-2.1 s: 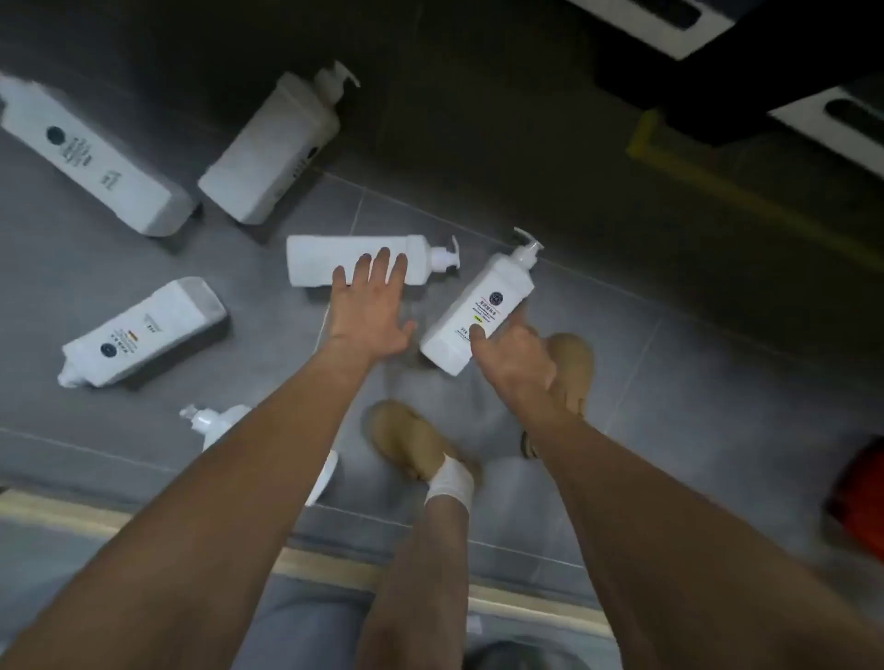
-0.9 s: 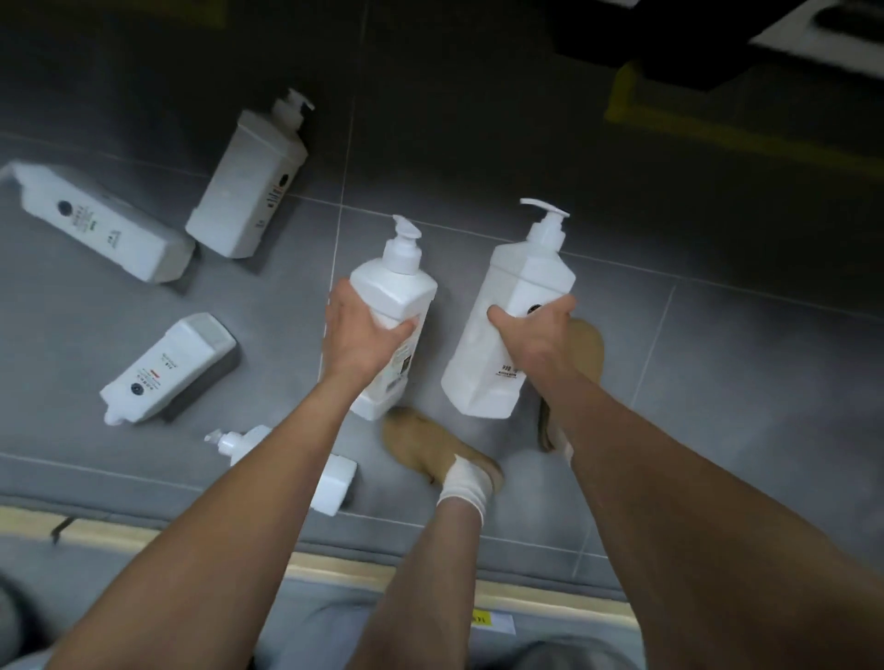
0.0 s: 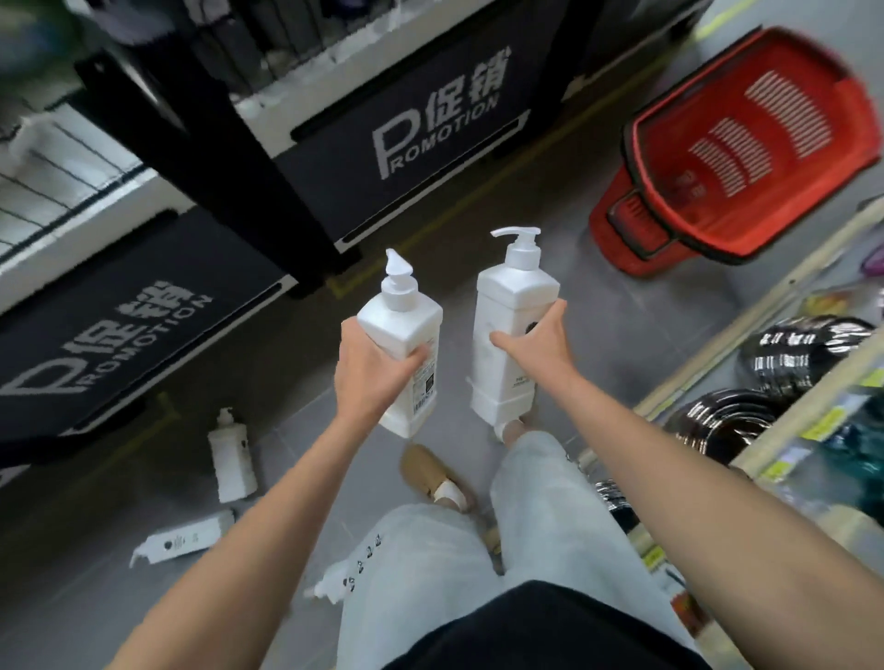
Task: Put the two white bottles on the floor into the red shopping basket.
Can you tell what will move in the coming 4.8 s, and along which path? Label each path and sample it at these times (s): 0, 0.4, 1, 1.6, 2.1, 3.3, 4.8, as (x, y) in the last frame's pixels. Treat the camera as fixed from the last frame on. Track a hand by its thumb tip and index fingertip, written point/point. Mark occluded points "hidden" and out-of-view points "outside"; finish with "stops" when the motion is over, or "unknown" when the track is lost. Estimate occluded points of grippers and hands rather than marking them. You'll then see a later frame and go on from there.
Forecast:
white pump bottle: (402, 352) (625, 219) (814, 93) (767, 107) (724, 140) (714, 146) (714, 146)
white pump bottle: (511, 338) (697, 245) (853, 142) (809, 138) (759, 169) (750, 161) (735, 167)
left hand: (428, 347)/(390, 322) (654, 223)/(632, 186) (846, 98)/(823, 60) (779, 115)/(770, 90) (727, 154)/(727, 129) (747, 157)/(741, 158) (787, 111)/(778, 86)
right hand: (490, 334)/(536, 313) (681, 234)/(729, 234) (845, 129)/outside (795, 131)/(826, 146) (743, 169)/(774, 177) (734, 166)/(754, 167) (800, 115)/(808, 120)

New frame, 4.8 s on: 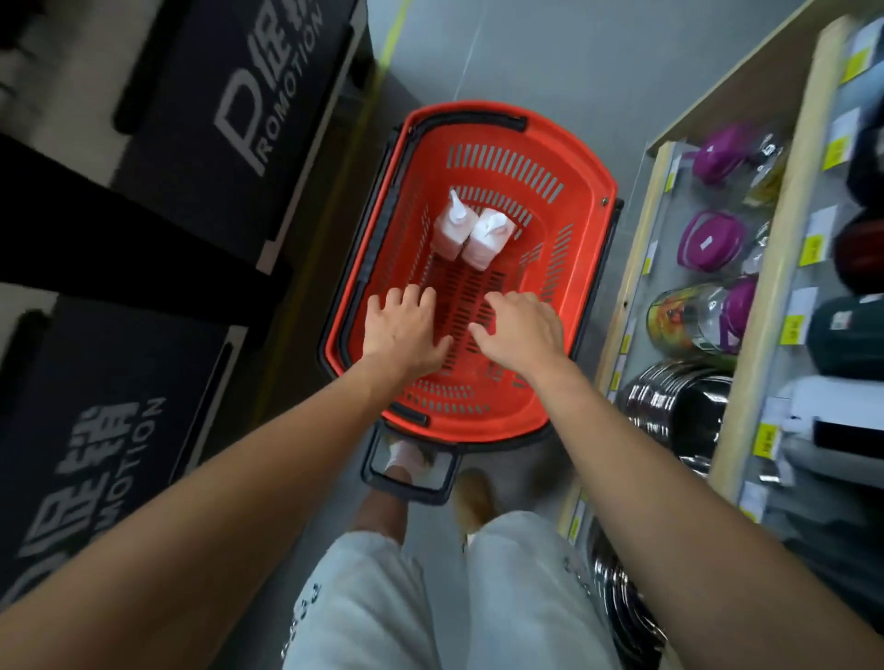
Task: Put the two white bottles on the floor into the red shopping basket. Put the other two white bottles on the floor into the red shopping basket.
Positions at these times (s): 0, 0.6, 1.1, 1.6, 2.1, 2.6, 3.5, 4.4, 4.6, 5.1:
left hand: (452, 334)/(426, 288) outside/(206, 653) outside outside outside outside outside outside outside outside
right hand: (471, 324)/(491, 302) (306, 666)/(304, 570) outside outside outside outside outside outside outside outside

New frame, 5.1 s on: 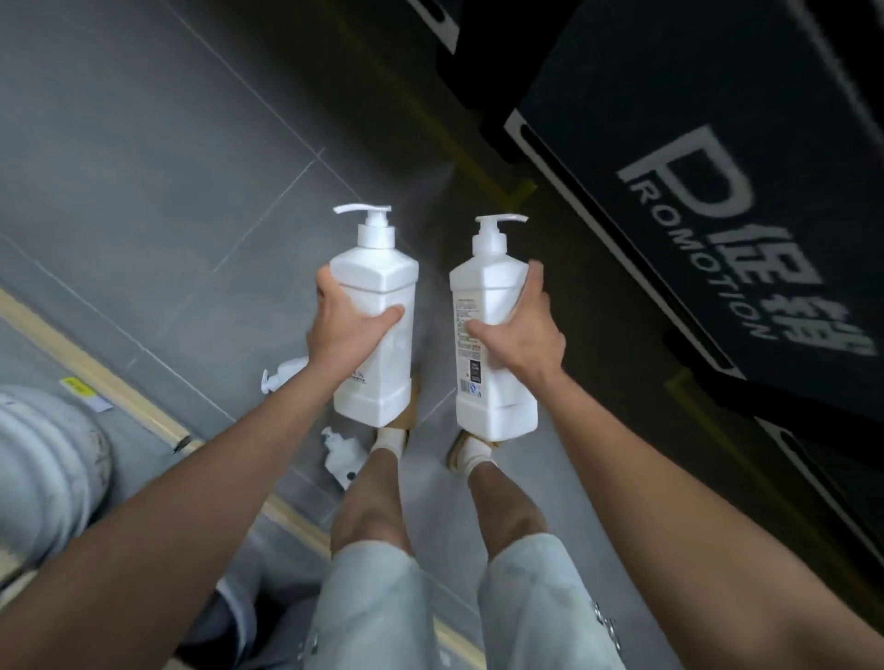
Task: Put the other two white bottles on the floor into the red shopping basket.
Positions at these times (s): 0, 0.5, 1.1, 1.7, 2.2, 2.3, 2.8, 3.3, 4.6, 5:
white pump bottle: (373, 327) (578, 489) outside outside outside outside outside outside outside outside
white pump bottle: (493, 338) outside outside outside outside outside outside outside outside outside
left hand: (398, 304)/(341, 274) (696, 529)/(634, 339) outside outside outside outside outside outside outside outside
right hand: (468, 322)/(524, 269) (807, 664)/outside outside outside outside outside outside outside outside outside

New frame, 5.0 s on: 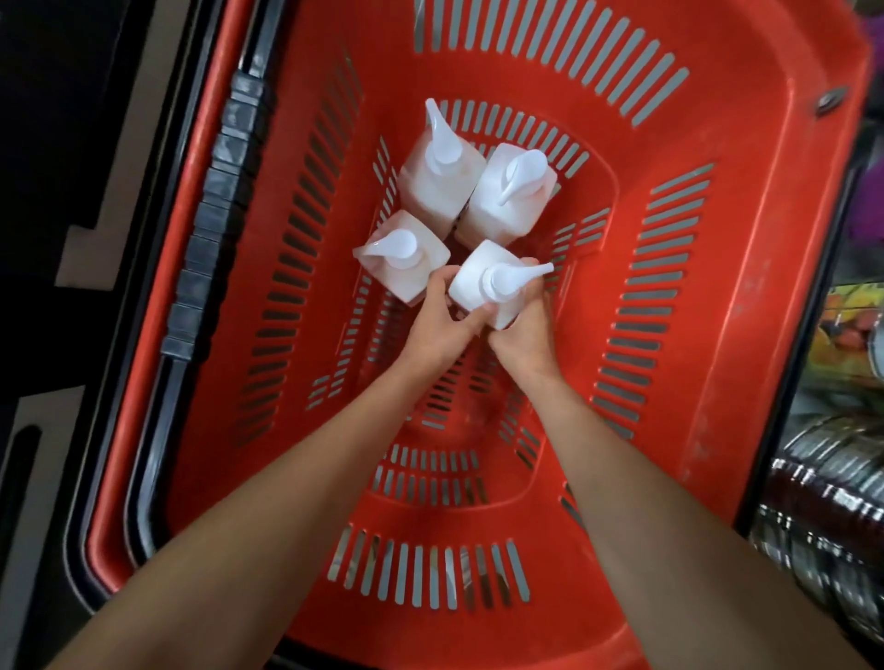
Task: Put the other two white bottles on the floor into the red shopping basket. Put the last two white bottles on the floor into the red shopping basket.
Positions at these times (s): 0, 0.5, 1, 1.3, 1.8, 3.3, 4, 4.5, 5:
left hand: (483, 314)/(464, 280) (462, 317)/(451, 293) (241, 626)/(181, 404) unknown
right hand: (474, 320)/(509, 267) (480, 326)/(506, 297) (405, 615)/(471, 455) unknown

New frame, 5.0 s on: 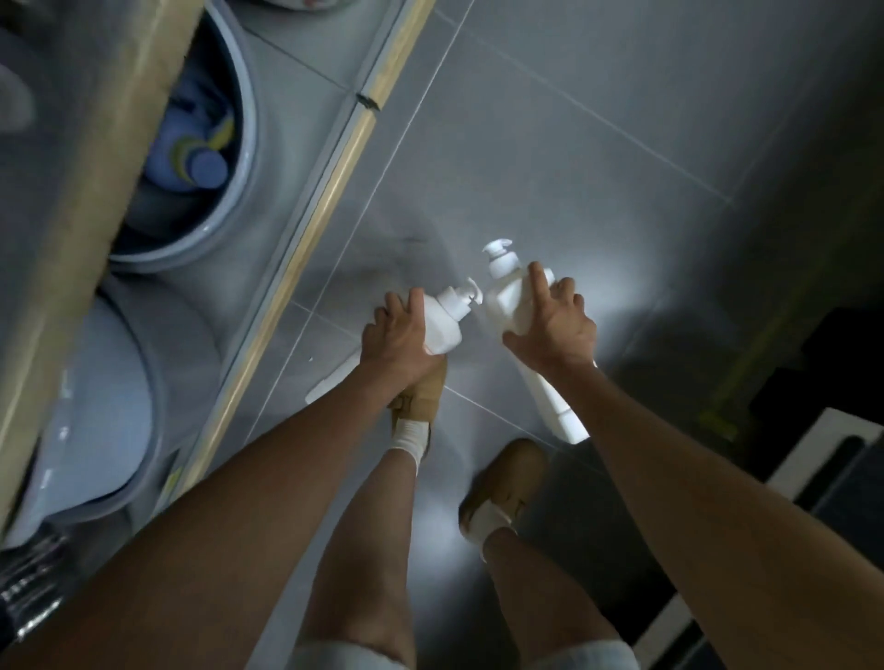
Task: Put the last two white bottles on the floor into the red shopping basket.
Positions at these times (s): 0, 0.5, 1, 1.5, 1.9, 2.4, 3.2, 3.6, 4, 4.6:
white pump bottle: (391, 351) outside hidden hidden outside outside outside outside outside outside
white pump bottle: (539, 345) outside outside outside outside outside outside outside outside outside
left hand: (444, 357)/(418, 295) outside/(641, 439) outside outside outside outside outside outside outside outside
right hand: (506, 335)/(533, 266) outside outside outside outside outside outside outside outside outside

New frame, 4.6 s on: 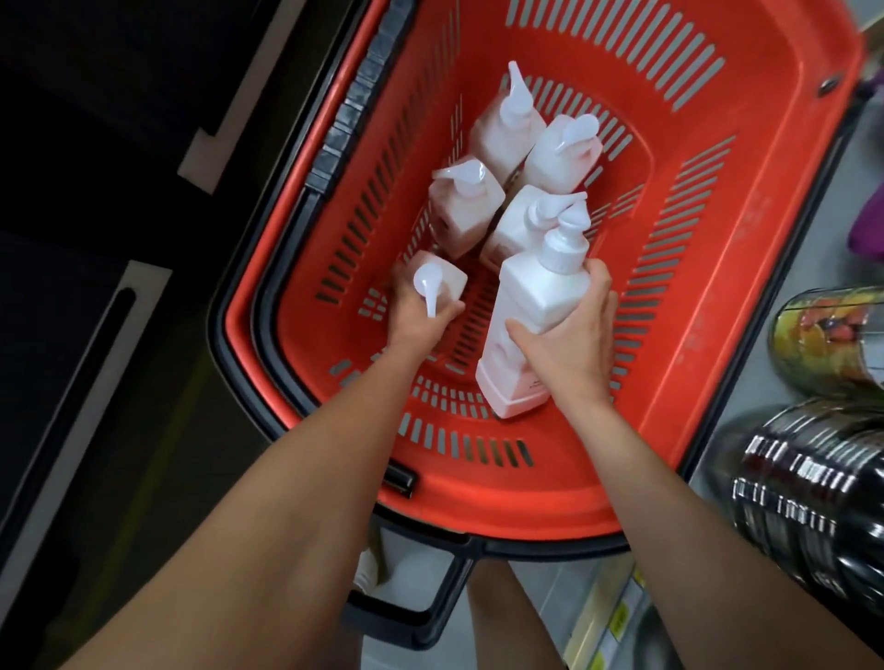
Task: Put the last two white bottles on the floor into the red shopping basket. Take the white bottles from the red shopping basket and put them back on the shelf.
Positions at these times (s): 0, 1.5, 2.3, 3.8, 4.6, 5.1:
white pump bottle: (535, 321) (503, 309) (458, 390) stops
red shopping basket: (525, 242) (525, 242) (525, 242) (509, 252) (454, 463) outside
left hand: (460, 311)/(415, 271) (492, 270)/(502, 297) (512, 166)/(456, 121) (396, 116)/(344, 9) (189, 266)/(82, 25) outside
right hand: (511, 324)/(581, 260) (491, 338)/(521, 287) (649, 271)/(689, 226) (701, 277)/(813, 216) (811, 589)/outside outside

